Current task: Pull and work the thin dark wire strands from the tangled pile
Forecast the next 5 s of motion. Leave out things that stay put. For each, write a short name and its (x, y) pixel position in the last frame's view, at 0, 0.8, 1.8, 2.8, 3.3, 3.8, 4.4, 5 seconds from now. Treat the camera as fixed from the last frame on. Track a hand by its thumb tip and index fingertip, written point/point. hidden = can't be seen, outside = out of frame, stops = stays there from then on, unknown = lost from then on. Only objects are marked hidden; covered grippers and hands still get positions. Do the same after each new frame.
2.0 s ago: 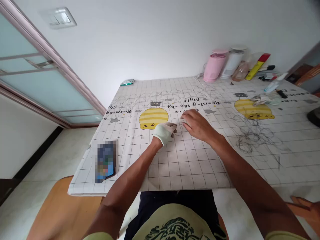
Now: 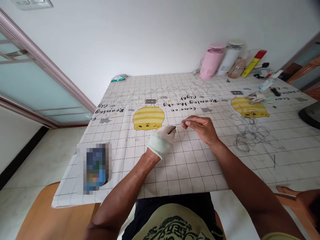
left hand: (174, 129)/(176, 135) (169, 129)/(172, 136) (170, 125)/(175, 129) (167, 125)/(169, 128) (169, 134)/(170, 135) (171, 135)/(170, 137) (168, 133)/(170, 135) (170, 124)/(172, 124)
right hand: (186, 123)/(183, 123) (181, 128)/(175, 126) (180, 124)/(176, 124) (181, 123)/(182, 126) (183, 121)/(185, 123) (178, 124)/(180, 126) (184, 120)/(185, 125) (178, 129)/(178, 132)

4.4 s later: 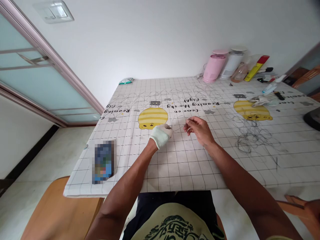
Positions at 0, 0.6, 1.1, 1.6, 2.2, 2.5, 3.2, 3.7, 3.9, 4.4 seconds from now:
left hand: (171, 132)/(173, 134) (173, 123)/(175, 123) (170, 126)/(173, 121) (173, 131)/(178, 128) (174, 121)/(176, 125) (177, 126)/(177, 131) (179, 126)/(176, 136) (173, 118)/(177, 127) (184, 129)/(182, 127) (177, 129)/(179, 126)
right hand: (186, 120)/(187, 124) (181, 127)/(181, 130) (179, 126)/(179, 128) (182, 124)/(183, 128) (188, 120)/(189, 124) (183, 126)/(181, 131) (181, 129)/(178, 132) (189, 123)/(186, 128) (191, 123)/(190, 128) (191, 122)/(190, 124)

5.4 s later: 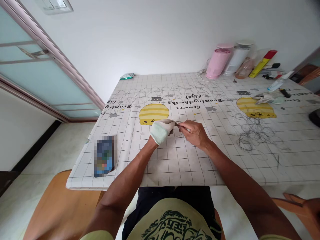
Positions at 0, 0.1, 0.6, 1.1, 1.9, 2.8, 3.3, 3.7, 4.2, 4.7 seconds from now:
thin dark wire strand: (177, 124) (177, 124) (179, 121) (177, 122) (178, 118) (180, 121) (179, 122) (176, 124) (173, 125) (145, 116)
left hand: (173, 124)/(176, 129) (173, 124)/(177, 129) (174, 121)/(177, 119) (176, 119)/(176, 120) (172, 119)/(173, 115) (173, 129)/(173, 135) (171, 134)/(171, 141) (170, 135)/(170, 141) (159, 149)/(160, 140) (157, 162)/(158, 160)
right hand: (180, 126)/(177, 129) (180, 127)/(177, 129) (182, 123)/(181, 127) (179, 124)/(177, 126) (183, 120)/(181, 123) (184, 121)/(181, 120) (183, 123)/(179, 122) (181, 126)/(177, 125) (177, 126)/(176, 127) (147, 115)/(146, 117)

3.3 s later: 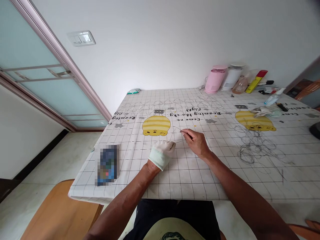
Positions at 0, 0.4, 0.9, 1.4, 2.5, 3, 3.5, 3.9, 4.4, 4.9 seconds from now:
thin dark wire strand: (179, 133) (177, 134) (174, 135) (148, 127) (143, 121) hidden hidden hidden hidden hidden
left hand: (172, 144)/(172, 151) (171, 145)/(171, 152) (161, 159)/(162, 150) (158, 172)/(159, 170) (158, 173)/(157, 177) (158, 172)/(157, 176) (158, 173)/(157, 176) (156, 172)/(157, 175) (156, 169)/(160, 165) (158, 168)/(159, 163)
right hand: (183, 134)/(179, 133) (181, 136)/(178, 136) (178, 137)/(176, 137) (150, 126)/(149, 128) (144, 119)/(145, 121) (134, 128)/(135, 121) (135, 129)/(135, 122) (138, 125)/(138, 119) (202, 140)/(196, 136) unknown

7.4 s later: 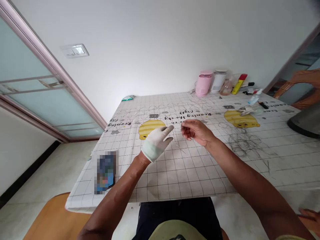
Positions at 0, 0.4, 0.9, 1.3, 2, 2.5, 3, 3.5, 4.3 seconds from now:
thin dark wire strand: (179, 129) (170, 137) (170, 141) (170, 143) (172, 147) (174, 148) (173, 146) (171, 144) (169, 137)
left hand: (170, 136)/(172, 129) (166, 135)/(167, 141) (167, 141)/(167, 145) (167, 147)/(166, 149) (169, 146)/(170, 151) (169, 146)/(169, 149) (170, 146)/(170, 149) (171, 144)/(172, 146) (166, 137)/(167, 140)
right hand: (181, 124)/(184, 129) (171, 131)/(174, 137) (171, 136)/(169, 133) (175, 131)/(170, 135) (172, 139)/(170, 138) (171, 141)/(172, 141) (171, 141)/(171, 141) (168, 140)/(168, 140) (173, 135)/(170, 136)

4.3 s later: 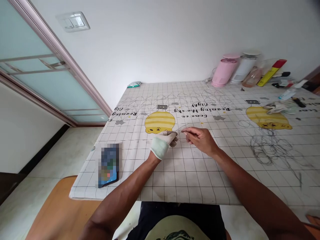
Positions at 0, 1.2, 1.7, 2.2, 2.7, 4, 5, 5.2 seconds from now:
thin dark wire strand: (180, 135) (175, 140) (176, 139) (180, 135) (180, 135) (179, 137) (181, 133) (187, 128)
left hand: (176, 134)/(177, 138) (172, 139)/(172, 141) (174, 140)/(173, 143) (175, 137)/(175, 141) unknown
right hand: (185, 133)/(181, 133) (180, 142)/(189, 144) (181, 139)/(189, 139) (189, 128)/(189, 125) (185, 134)/(180, 133) (183, 137)/(178, 134) (187, 132)/(184, 132) (193, 126)/(192, 129)

